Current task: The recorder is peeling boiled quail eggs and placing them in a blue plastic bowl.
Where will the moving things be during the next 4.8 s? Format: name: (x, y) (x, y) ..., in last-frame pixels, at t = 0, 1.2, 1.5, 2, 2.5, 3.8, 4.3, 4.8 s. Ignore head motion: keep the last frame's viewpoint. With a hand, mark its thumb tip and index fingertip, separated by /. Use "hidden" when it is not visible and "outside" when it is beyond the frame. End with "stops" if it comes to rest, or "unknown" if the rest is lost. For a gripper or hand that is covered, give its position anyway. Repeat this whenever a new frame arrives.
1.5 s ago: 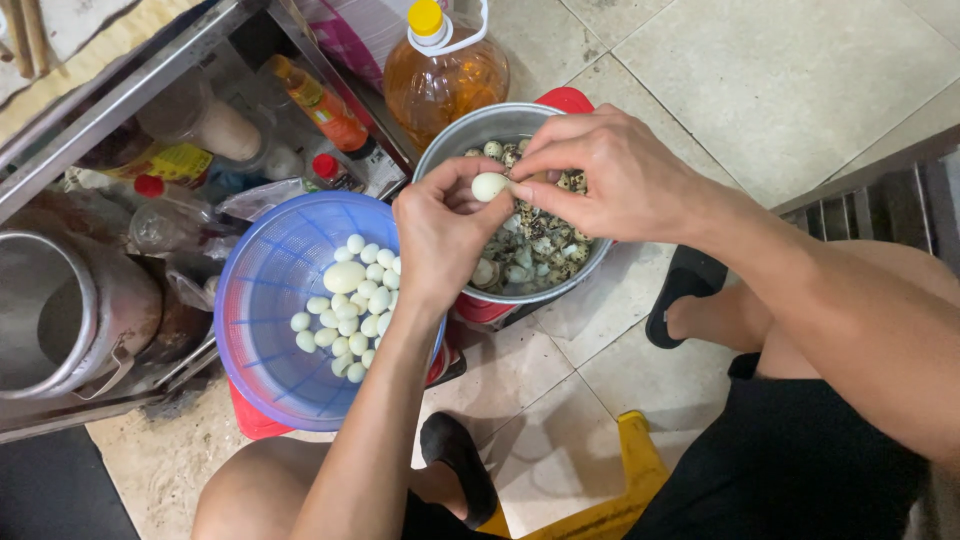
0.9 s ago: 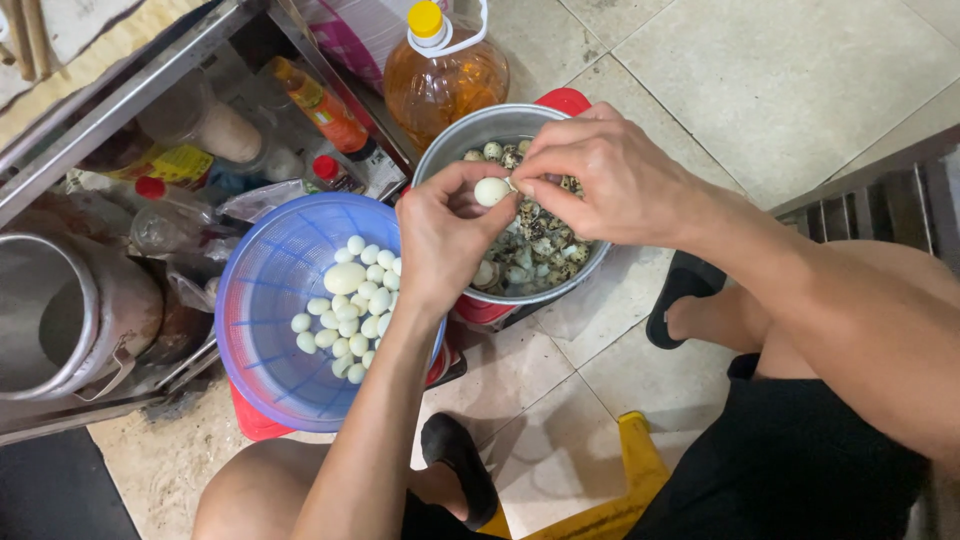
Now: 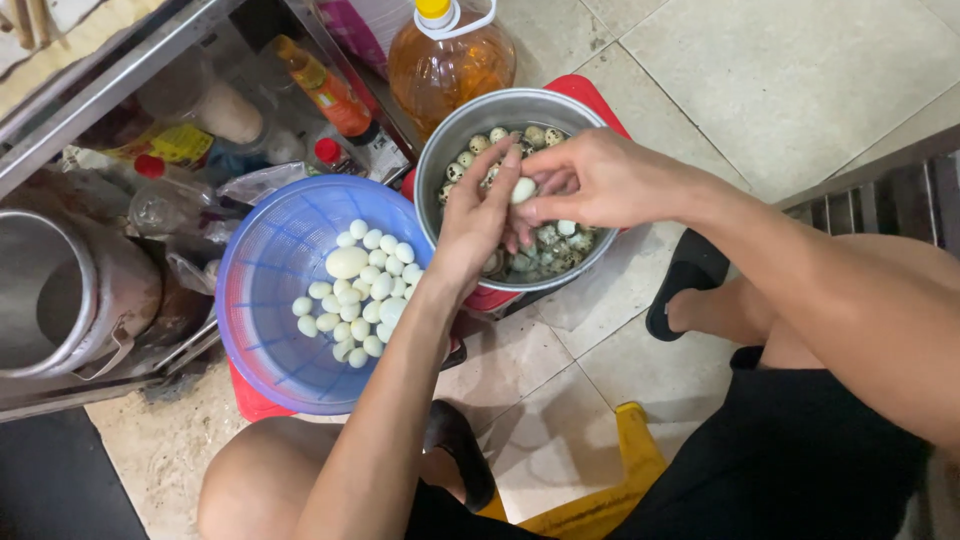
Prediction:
quail egg: hidden hidden (545, 150) (515, 138) (521, 147) (518, 154) (524, 150) (534, 144)
left hand: (512, 160)/(520, 148) (379, 231)/(374, 223) (397, 199)/(380, 191) (494, 134)/(513, 129) (491, 137)/(513, 126) (498, 149)/(510, 136) (506, 150)/(509, 132) (511, 155)/(516, 129)
right hand: (532, 214)/(517, 187) (543, 151)/(529, 139) (545, 164)/(542, 140) (524, 154)/(515, 119) (531, 130)/(527, 126) (562, 140)/(553, 128) (559, 150)/(549, 136) (565, 135)/(560, 127)

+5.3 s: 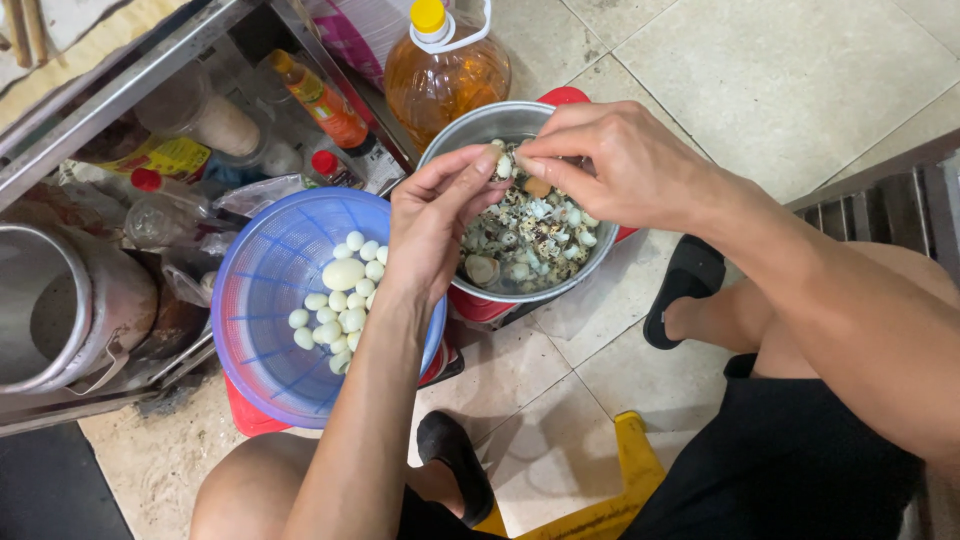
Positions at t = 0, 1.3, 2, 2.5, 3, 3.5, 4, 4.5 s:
quail egg: (504, 164) (493, 182) (493, 172) (493, 178) (481, 159) (453, 158) (431, 158) (425, 200)
strip of quail eggshell: hidden hidden hidden hidden (508, 146) (496, 149) (497, 144) (526, 165)
left hand: (480, 167)/(488, 148) (464, 186)/(490, 154) (512, 184)/(501, 154) (523, 191)/(505, 158) (492, 180)/(482, 132) (461, 166)/(461, 133) (414, 149)/(417, 127) (411, 176)/(428, 179)
right hand: (538, 167)/(527, 152) (546, 150)/(543, 145) (525, 180)/(516, 161) (528, 177)/(522, 165) (542, 152)/(536, 142) (542, 150)/(538, 141) (562, 143)/(546, 138) (554, 152)/(552, 144)

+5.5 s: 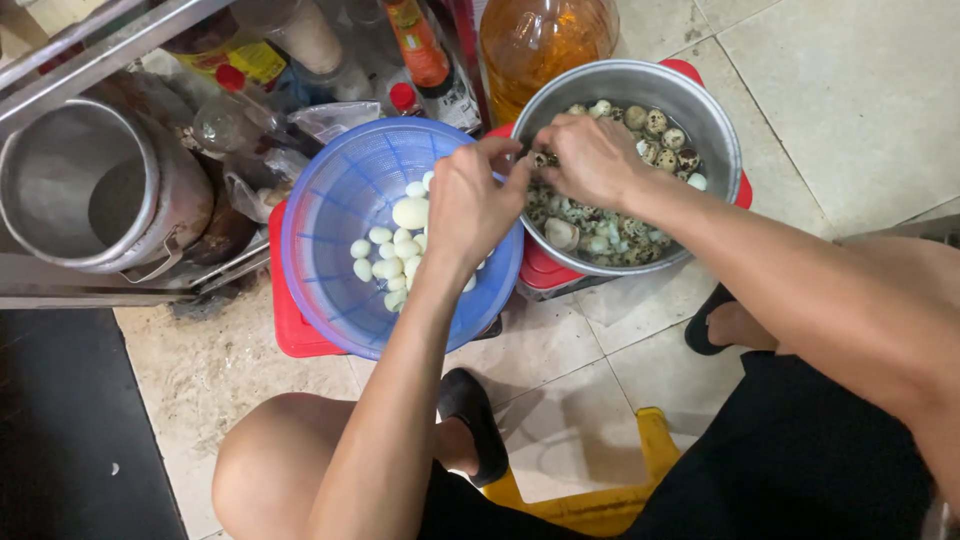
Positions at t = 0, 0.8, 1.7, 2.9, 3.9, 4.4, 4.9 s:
quail egg: (540, 158) (632, 153) (636, 138) (625, 135) (629, 145) (635, 143) (634, 138)
left hand: (527, 161)/(513, 145) (620, 149)/(625, 148) (608, 137)/(628, 132) (593, 126)/(612, 117) (599, 140)/(612, 119) stops
right hand: (548, 173)/(539, 146) (634, 171)/(629, 134) (647, 157)/(641, 125) (674, 136)/(661, 117) (676, 144)/(665, 124) (681, 139)/(671, 129) (677, 149)/(667, 128)

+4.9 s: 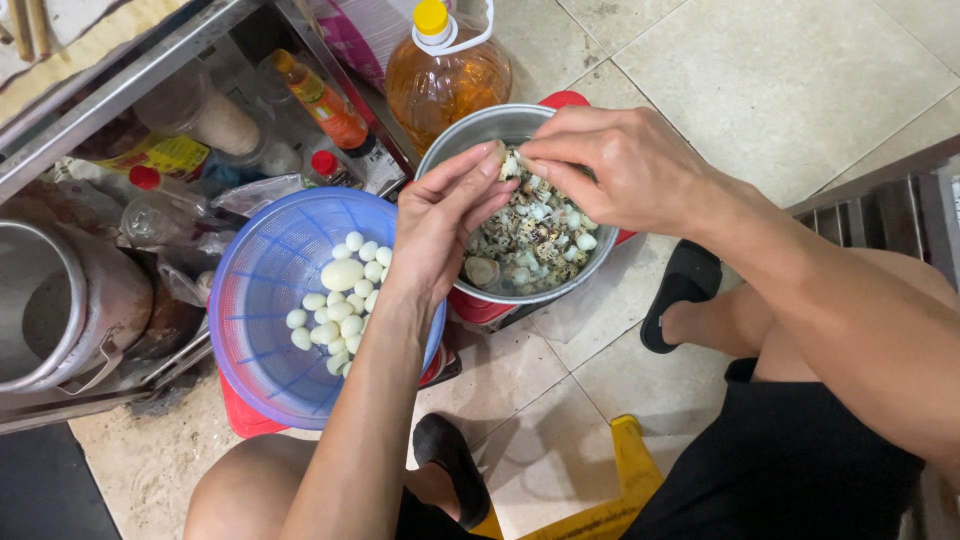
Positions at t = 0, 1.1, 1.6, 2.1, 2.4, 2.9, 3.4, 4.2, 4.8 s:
quail egg: (510, 164) (490, 173) (491, 178) (493, 186) (498, 188) (486, 183) (494, 187) (492, 179) (494, 176)
left hand: (485, 170)/(494, 147) (504, 186)/(501, 152) (512, 188)/(497, 155) (512, 192)/(497, 170) (515, 194)/(499, 172) (510, 200)/(489, 161) (513, 196)/(500, 172) (512, 196)/(499, 158) (512, 195)/(501, 155)
right hand: (542, 168)/(530, 151) (545, 175)/(546, 162) (525, 192)/(520, 169) (530, 192)/(518, 176) (533, 191)/(523, 179) (543, 168)/(540, 158) (531, 191)/(520, 176) (532, 189)/(523, 165) (534, 176)/(531, 162)

